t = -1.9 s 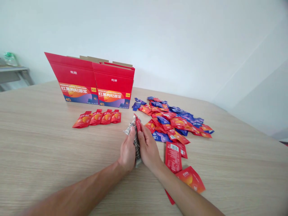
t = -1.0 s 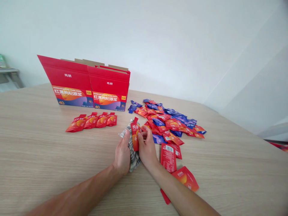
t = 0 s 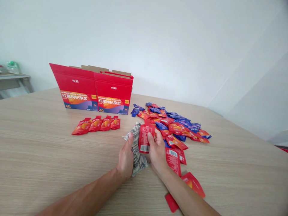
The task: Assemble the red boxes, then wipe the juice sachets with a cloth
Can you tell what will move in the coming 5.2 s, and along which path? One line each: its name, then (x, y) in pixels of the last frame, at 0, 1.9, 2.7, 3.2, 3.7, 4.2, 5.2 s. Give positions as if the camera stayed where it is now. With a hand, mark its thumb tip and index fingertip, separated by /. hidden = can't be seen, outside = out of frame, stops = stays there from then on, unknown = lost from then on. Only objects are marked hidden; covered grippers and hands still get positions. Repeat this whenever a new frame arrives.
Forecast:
striped grey and white cloth: (136, 152) (139, 157) (140, 152) (139, 149) (135, 145) (125, 130) (130, 141)
red juice sachet: (146, 137) (123, 122) (124, 125) stops
red juice sachet: hidden hidden hidden hidden (160, 133) (128, 132) (129, 135)
left hand: (136, 130)/(143, 131) (135, 133)/(142, 133) (135, 134)/(144, 134) (132, 132)/(142, 134) (128, 130)/(137, 129) (122, 127)/(130, 126) (125, 128)/(132, 131)
right hand: (149, 131)/(150, 126) (126, 121)/(126, 120) (162, 132)/(166, 131) (170, 143)/(171, 138) (154, 135)/(153, 128) (126, 138)/(124, 125) (126, 138)/(125, 133)

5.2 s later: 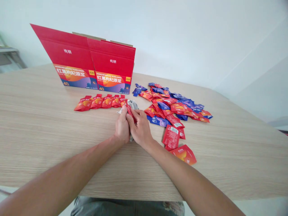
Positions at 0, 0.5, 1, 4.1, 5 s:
striped grey and white cloth: (131, 117) (128, 121) hidden (140, 125) (140, 124)
red juice sachet: (130, 112) (131, 113) (131, 114) (88, 121) (88, 121)
left hand: (126, 104)/(133, 109) (119, 98)/(132, 104) unknown
right hand: (127, 114)/(126, 111) (134, 112)/(129, 116) (134, 113)/(131, 106) (139, 103)/(138, 103) unknown

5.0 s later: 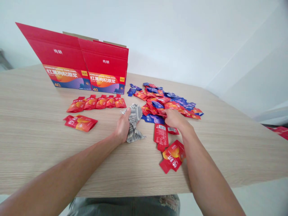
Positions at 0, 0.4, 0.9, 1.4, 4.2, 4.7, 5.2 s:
striped grey and white cloth: (135, 123) (132, 119) (128, 111) (125, 119) (133, 129) (132, 123) (133, 121)
red juice sachet: hidden (157, 111) (133, 109) (128, 113) (108, 99) (99, 116) (99, 116)
left hand: (130, 108)/(138, 109) (125, 103)/(133, 106) (126, 105)/(134, 103) (117, 101)/(131, 104) (129, 110)/(133, 109) (130, 110)/(131, 111) (129, 105)/(134, 106)

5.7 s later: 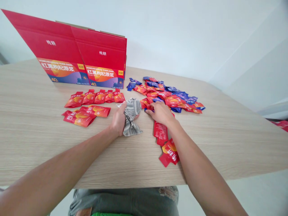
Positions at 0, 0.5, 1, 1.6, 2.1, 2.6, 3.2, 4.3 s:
striped grey and white cloth: (132, 117) (132, 117) (132, 117) (129, 111) (125, 105) (125, 113) (126, 119) (125, 117)
red juice sachet: hidden (153, 108) (151, 110) (134, 105) (128, 105) (129, 110) (127, 102) (122, 105)
right hand: (147, 110)/(150, 108) (151, 111)/(150, 109) (148, 115)/(151, 112) (131, 105)/(127, 96) (120, 108)/(124, 96) (126, 108)/(117, 102) (123, 107)/(123, 100) (122, 109)/(120, 106)

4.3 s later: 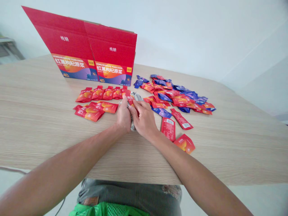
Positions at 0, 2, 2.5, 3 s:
striped grey and white cloth: (133, 114) (140, 121) hidden hidden
red juice sachet: (131, 101) (128, 90) (119, 99) (112, 105)
left hand: (126, 92)/(137, 99) (135, 101)/(141, 99) unknown
right hand: (130, 106)/(128, 103) (136, 83)/(132, 89) unknown

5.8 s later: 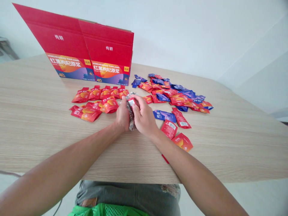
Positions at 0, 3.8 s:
striped grey and white cloth: (131, 115) (137, 123)
red juice sachet: (134, 104) (113, 98)
left hand: (124, 96)/(135, 98) (134, 99)/(140, 102)
right hand: (133, 103)/(128, 95) (118, 97)/(114, 95)

